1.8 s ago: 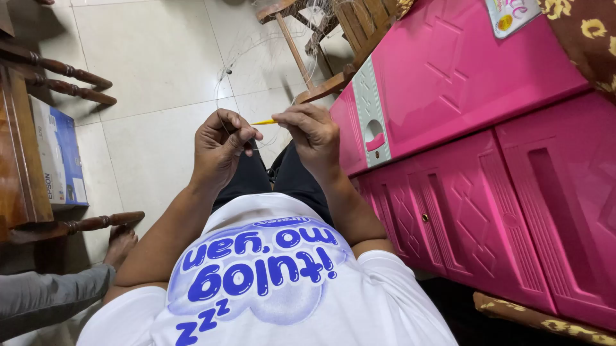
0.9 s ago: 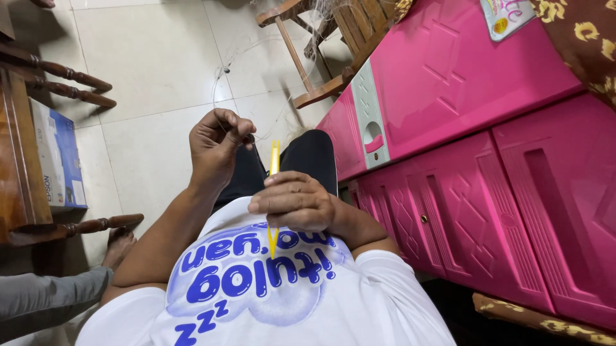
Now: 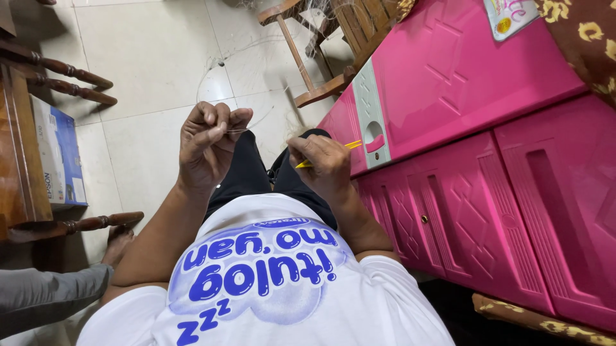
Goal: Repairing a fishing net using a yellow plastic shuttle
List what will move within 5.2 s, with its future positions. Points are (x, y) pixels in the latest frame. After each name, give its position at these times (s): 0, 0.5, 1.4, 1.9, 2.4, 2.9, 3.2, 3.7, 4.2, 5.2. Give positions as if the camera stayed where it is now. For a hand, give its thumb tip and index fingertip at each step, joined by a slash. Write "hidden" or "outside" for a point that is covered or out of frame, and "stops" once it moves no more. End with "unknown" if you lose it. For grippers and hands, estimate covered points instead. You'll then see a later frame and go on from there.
yellow plastic netting shuttle: (329, 155) (303, 173) (320, 168) (314, 167) (288, 160) (270, 155) (279, 184) (294, 147) (275, 105) (270, 106)
clear nylon fishing net: (221, 77) (242, 84) (228, 73) (230, 73) (256, 62) (266, 75) (270, 73) (267, 78) (259, 65) (262, 62)
left hand: (221, 129)/(209, 123) (260, 139)/(242, 141) (238, 130)/(227, 122) (255, 131)/(239, 128) (241, 95)/(242, 91) (250, 111)/(251, 108) (255, 111)/(258, 112) (250, 114)/(252, 115) (240, 95)/(242, 94) (239, 99)/(242, 95)
right hand: (290, 147)/(287, 144) (263, 181)/(257, 179) (282, 171)/(280, 174) (277, 171)/(273, 169) (290, 130)/(263, 91) (252, 97)/(233, 109) (292, 144)/(262, 144) (294, 164)/(303, 127) (310, 107)/(282, 103) (282, 102)/(272, 99)

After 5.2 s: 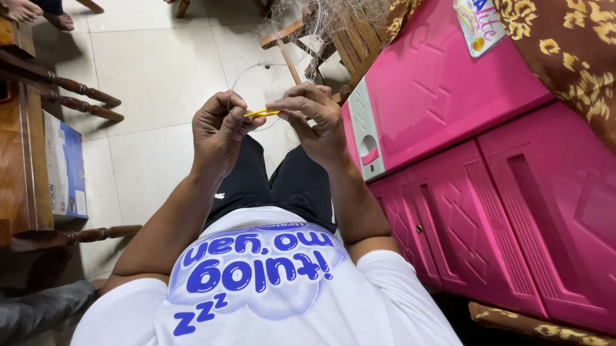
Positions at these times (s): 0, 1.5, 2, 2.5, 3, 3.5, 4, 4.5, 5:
yellow plastic netting shuttle: (268, 113) (311, 121) (327, 122) (335, 182) (313, 166) (309, 161) (306, 166) (286, 172) (277, 126)
clear nylon fishing net: (262, 77) (266, 72) (261, 73) (262, 86) (267, 93) (278, 91) (264, 86) (277, 98) (266, 90)
left hand: (240, 109)/(243, 106) (252, 105)/(255, 103) (248, 105)/(251, 103) (246, 120)/(249, 118) (256, 132)/(257, 128) (262, 119)/(264, 121) (256, 125)/(258, 122) (268, 144)/(260, 134) (254, 133)/(251, 127)
right hand: (279, 110)/(269, 106) (311, 125)/(310, 115) (339, 128)/(340, 119) (352, 187)/(360, 176) (285, 162)/(284, 146) (286, 152)/(281, 150) (285, 155)/(278, 151) (278, 172)/(267, 152) (274, 129)/(273, 120)

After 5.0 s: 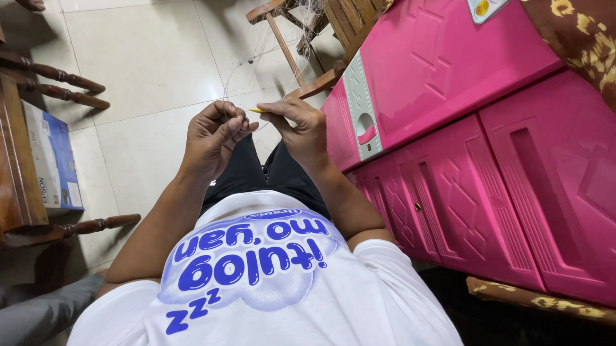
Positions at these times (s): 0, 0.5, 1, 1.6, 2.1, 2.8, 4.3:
yellow plastic netting shuttle: (262, 111) (249, 125) (239, 174) (291, 139) (295, 138) (242, 159) (272, 166)
clear nylon fishing net: (248, 71) (262, 79) (246, 69) (232, 71) (227, 73) (253, 74) (224, 73)
left hand: (238, 119)/(235, 113) (242, 124)/(245, 116) (234, 118)/(233, 110) (223, 119)/(214, 115) (214, 114)/(198, 113) (229, 106)/(232, 110) (236, 107)/(224, 107)
right hand: (259, 114)/(256, 105) (251, 124)/(253, 112) (235, 198)/(231, 204) (287, 144)/(285, 131) (275, 132)/(269, 126) (250, 166)/(230, 145) (282, 196)/(271, 197)

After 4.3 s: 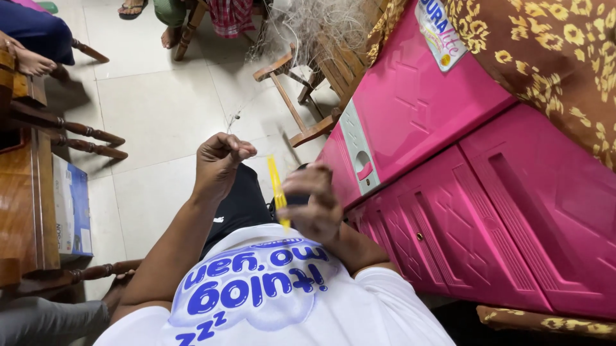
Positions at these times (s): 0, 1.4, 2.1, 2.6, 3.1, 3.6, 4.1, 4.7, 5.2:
yellow plastic netting shuttle: (278, 192) (261, 127) (241, 155) (329, 174) (302, 187) (275, 178) (254, 155) (326, 219) (300, 175)
clear nylon fishing net: (237, 121) (233, 125) (247, 130) (226, 124) (230, 126) (232, 128) (233, 127) (221, 127) (209, 125)
left hand: (246, 149)/(236, 149) (237, 156)/(224, 158) (252, 158)/(243, 158) (230, 151)/(219, 153) (234, 160)/(224, 155) (239, 155)/(227, 156) (237, 156)/(227, 155) (236, 151)/(223, 156) (223, 150)/(209, 154)
right hand: (287, 218)/(277, 221) (265, 132)/(266, 123) (253, 155)/(250, 147) (327, 182)/(328, 177) (301, 194)/(284, 181) (278, 183)/(258, 165) (259, 150)/(253, 148) (311, 216)/(318, 210) (289, 171)/(284, 165)

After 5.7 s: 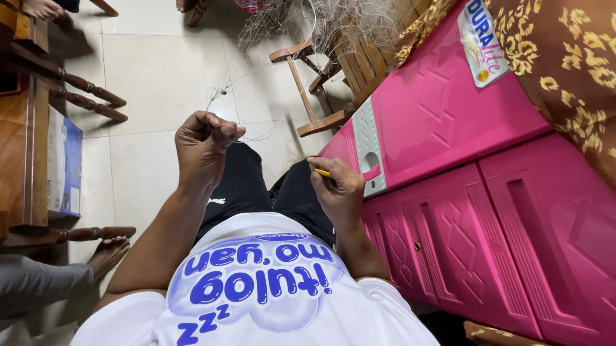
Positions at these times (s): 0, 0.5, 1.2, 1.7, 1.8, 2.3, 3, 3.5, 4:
yellow plastic netting shuttle: (323, 173) (338, 168) (300, 228) (345, 123) (346, 115) (370, 123) (334, 149) (332, 160) (359, 172)
clear nylon fishing net: (224, 98) (221, 96) (276, 113) (271, 98) (278, 99) (308, 105) (325, 115) (299, 98) (303, 106)
left hand: (229, 126)/(218, 128) (224, 122)/(210, 127) (280, 151)/(263, 150) (273, 129)/(271, 128) (277, 129)/(276, 127) (305, 133)/(305, 132) (316, 142)/(315, 139) (295, 123)/(295, 119) (299, 138)/(296, 133)
right hand: (312, 166)/(308, 162) (326, 159)/(321, 155) (280, 217)/(269, 214) (320, 122)/(318, 117) (321, 115)/(320, 111) (345, 122)/(347, 121) (320, 162)/(319, 158) (333, 164)/(329, 150) (341, 154)/(335, 151)

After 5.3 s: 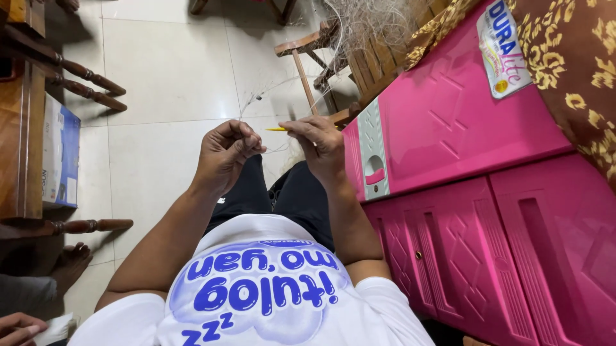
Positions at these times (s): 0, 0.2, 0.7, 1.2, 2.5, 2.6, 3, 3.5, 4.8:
yellow plastic netting shuttle: (281, 129) (273, 136) (272, 145) (271, 161) (344, 179) (329, 179) (328, 166) (342, 180) (348, 145)
clear nylon fishing net: (258, 102) (259, 102) (266, 109) (273, 116) (267, 109) (273, 112) (298, 130) (311, 128) (311, 100)
left hand: (252, 138)/(249, 134) (253, 140)/(249, 135) (258, 146)/(254, 143) (265, 153)/(260, 150) (265, 143)/(254, 144) (273, 147)/(264, 148) (294, 155)/(284, 156) (287, 113)/(316, 95) (303, 141)/(291, 126)
right hand: (290, 130)/(280, 123) (281, 133)/(275, 128) (281, 138)/(273, 137) (265, 169)/(261, 163) (323, 171)/(319, 167) (312, 169)/(315, 154) (301, 157)/(299, 149) (330, 168)/(329, 173) (313, 147)/(328, 131)

